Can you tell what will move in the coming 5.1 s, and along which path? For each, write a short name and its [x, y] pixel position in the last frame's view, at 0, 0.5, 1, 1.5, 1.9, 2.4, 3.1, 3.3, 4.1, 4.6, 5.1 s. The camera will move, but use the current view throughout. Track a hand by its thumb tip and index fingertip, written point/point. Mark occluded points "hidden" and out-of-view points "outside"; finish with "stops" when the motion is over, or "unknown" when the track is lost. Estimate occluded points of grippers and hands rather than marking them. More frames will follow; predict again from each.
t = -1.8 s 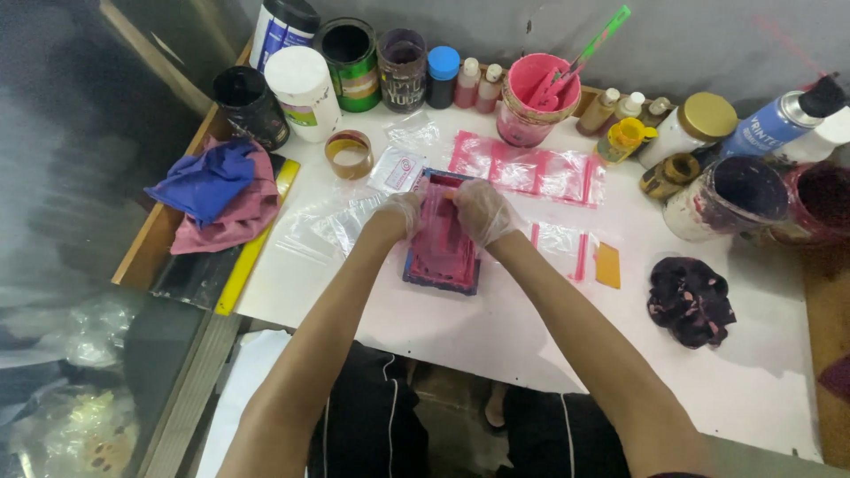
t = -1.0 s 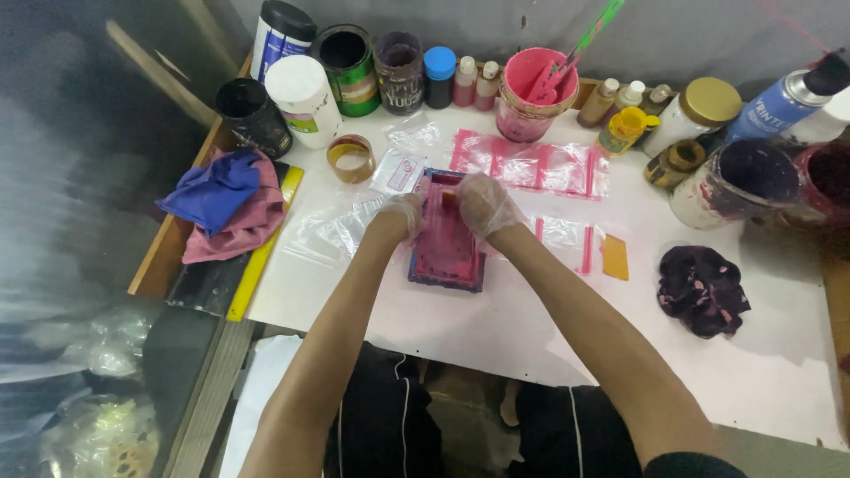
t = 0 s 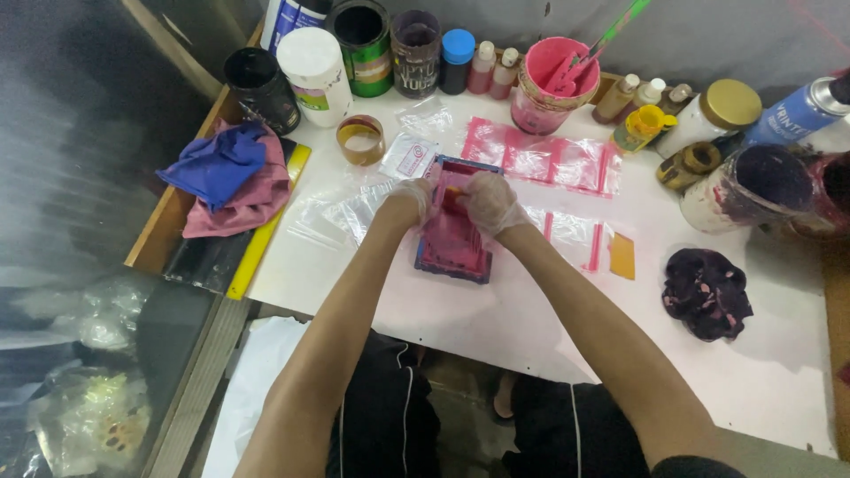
ink-stained orange squeegee: [453, 197] [447, 215] [453, 199] [445, 234] [449, 210] [447, 201] [450, 202] [455, 179] [462, 205] [450, 188] [447, 246]
left hand: [441, 217]/[437, 190] [436, 220]/[438, 187] [443, 223]/[436, 195] [444, 226]/[442, 193] [446, 225]/[443, 191] [438, 234]/[438, 195] [443, 226]/[442, 191] [445, 216]/[441, 188] [444, 229]/[429, 210] [439, 221]/[437, 184] [426, 226]/[425, 206]
right hand: [455, 192]/[464, 189] [449, 219]/[454, 217] [457, 203]/[463, 193] [457, 236]/[461, 233] [455, 219]/[467, 211] [456, 195]/[461, 198] [456, 193]/[462, 190] [470, 186]/[472, 188] [467, 209]/[469, 201] [460, 201]/[461, 187] [455, 253]/[460, 248]

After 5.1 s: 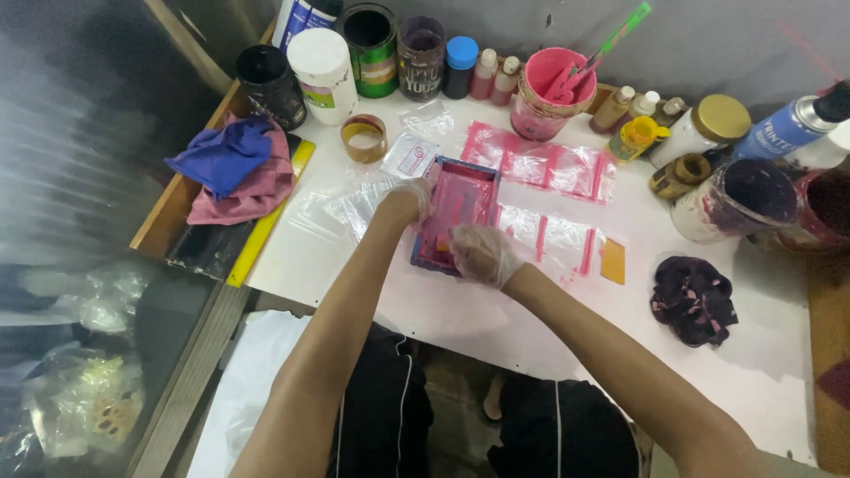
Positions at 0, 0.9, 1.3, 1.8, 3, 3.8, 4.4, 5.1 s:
ink-stained orange squeegee: [444, 247] [457, 182] [449, 231] [452, 225] [469, 184] [458, 164] [466, 167] [466, 167]
plastic strip with pink printed stripes: [525, 232] [525, 232] [525, 232] [525, 232] [525, 232] [525, 232] [525, 232] [553, 247]
left hand: [423, 226]/[424, 206] [425, 220]/[437, 186] [432, 211]/[431, 200] [431, 214]/[432, 195] [427, 224]/[431, 207] [448, 211]/[441, 163] [423, 213]/[436, 181] [432, 209]/[435, 209]
right hand: [451, 255]/[456, 250] [471, 192]/[473, 189] [460, 231]/[462, 236] [450, 230]/[463, 221] [463, 189]/[471, 180] [466, 162]/[466, 151] [605, 175]/[589, 162] [539, 254]/[599, 205]

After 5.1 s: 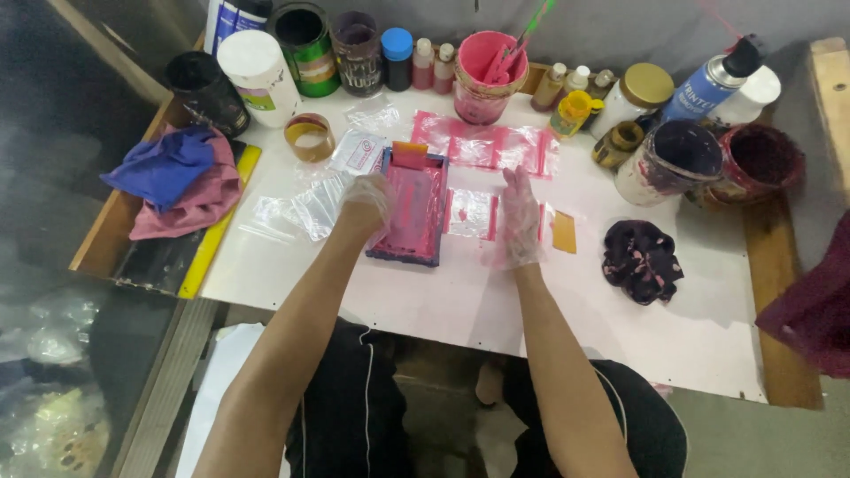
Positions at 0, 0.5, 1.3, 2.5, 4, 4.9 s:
blue screen-printing frame with pink ink: [409, 207] [408, 203] [409, 152] [477, 288] [481, 281] [481, 281]
plastic strip with pink printed stripes: [475, 215] [481, 213] [469, 214] [468, 213] [471, 217] [486, 124]
left hand: [379, 198]/[383, 198] [377, 189]/[374, 190] [381, 146]/[372, 149] [489, 258]/[483, 260] [432, 190]/[437, 188] [431, 105]/[438, 98]
right hand: [477, 227]/[523, 173] [510, 204]/[549, 159] [535, 179]/[531, 161] [588, 140]/[538, 143] [512, 190]/[518, 192] [530, 119]/[529, 115]

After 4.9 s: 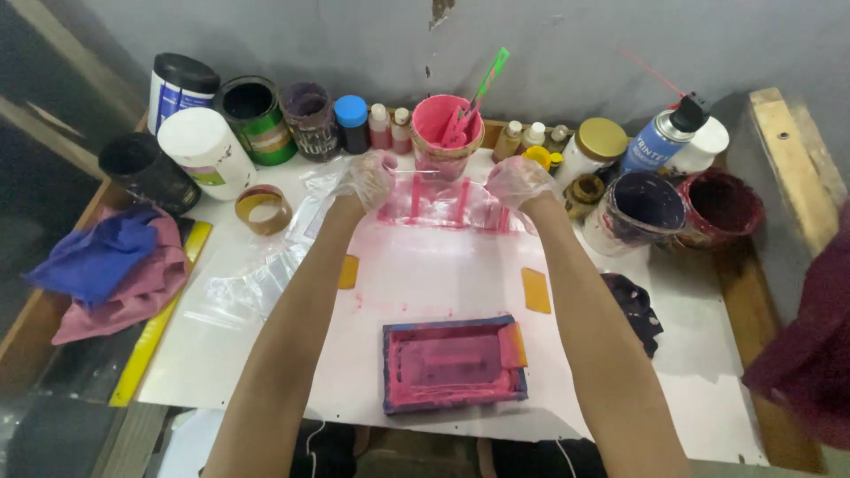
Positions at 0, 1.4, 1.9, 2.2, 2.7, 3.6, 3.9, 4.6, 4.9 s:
plastic strip with pink printed stripes: [440, 200] [435, 200] [436, 199] [435, 200] [405, 235] stops
left hand: [388, 175]/[396, 168] [416, 168]/[399, 155] [403, 173]/[393, 170] [373, 163]/[370, 162] [400, 158]/[389, 148] [468, 225]/[473, 228] [481, 274]/[487, 277] [465, 253]/[465, 258] [387, 224]/[386, 228]
right hand: [490, 183]/[489, 179] [481, 195]/[477, 183] [480, 191]/[476, 182] [482, 194]/[480, 184] [489, 181]/[491, 170] [458, 213]/[458, 220] [504, 219]/[484, 210] [460, 209]/[448, 206] [382, 206]/[378, 230]

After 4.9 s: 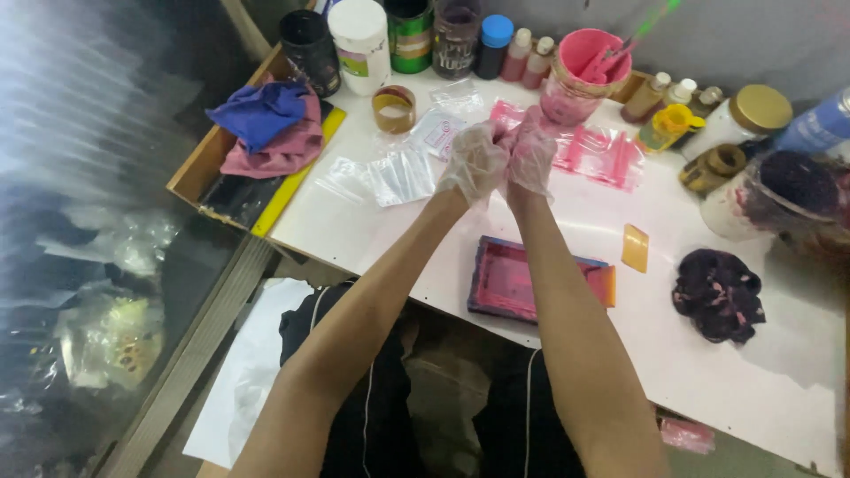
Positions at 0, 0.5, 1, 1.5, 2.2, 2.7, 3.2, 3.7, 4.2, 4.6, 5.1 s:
clear unprinted plastic strip: hidden hidden [402, 170] [402, 152] [406, 143] [407, 127] [412, 99] [427, 107] [418, 124] [425, 112] [414, 125]
left hand: [515, 135]/[511, 140] [385, 144]/[392, 146] [395, 165]/[396, 164] [394, 129]/[397, 120] [383, 111]/[387, 115] [359, 89]/[365, 93] [367, 58]/[378, 61] [431, 123]/[414, 91] [379, 156]/[381, 151] [439, 148]/[423, 87] [359, 131]/[356, 112]
right hand: [524, 110]/[513, 132] [409, 138]/[410, 135] [413, 160]/[417, 164] [417, 135]/[418, 144] [437, 130]/[439, 134] [449, 123]/[443, 138] [424, 117]/[421, 116] [439, 110]/[441, 110] [464, 87]/[469, 89] [487, 74]/[485, 78] [475, 78]/[470, 83]

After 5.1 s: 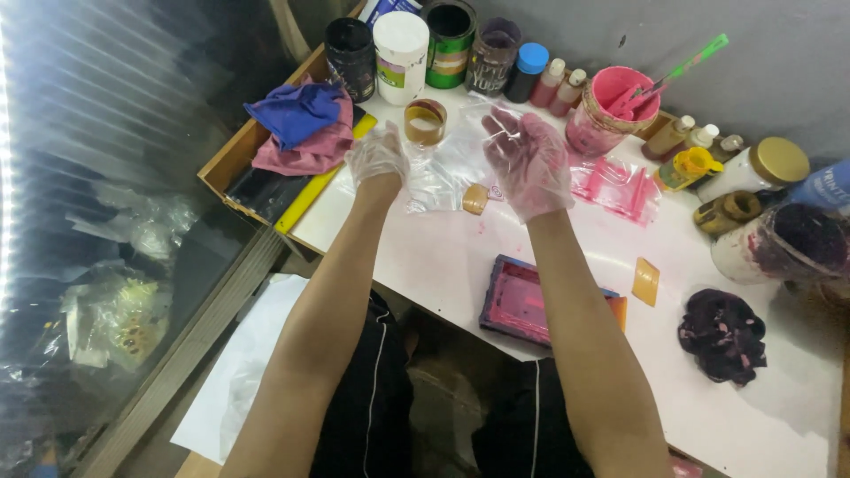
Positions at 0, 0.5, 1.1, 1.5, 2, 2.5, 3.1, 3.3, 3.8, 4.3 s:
clear unprinted plastic strip: [454, 149] [509, 176] [562, 216] [581, 223] [599, 233] [596, 232] [567, 238] [562, 238] stops
left hand: [397, 148]/[395, 129] [502, 111]/[514, 94] [537, 200]/[565, 176] [603, 166]/[621, 147] [607, 204]/[611, 196] [595, 211]/[597, 193] [538, 217]/[535, 200] [522, 216]/[525, 203] [507, 203]/[510, 205] [498, 191]/[495, 187]
right hand: [526, 113]/[520, 118] [537, 155]/[536, 162] [597, 191]/[607, 191] [614, 201]/[609, 201] [629, 225]/[627, 219] [632, 218]/[640, 200] [625, 244]/[629, 226] [620, 250]/[624, 231] [628, 251]/[630, 239] [631, 251]/[641, 240]

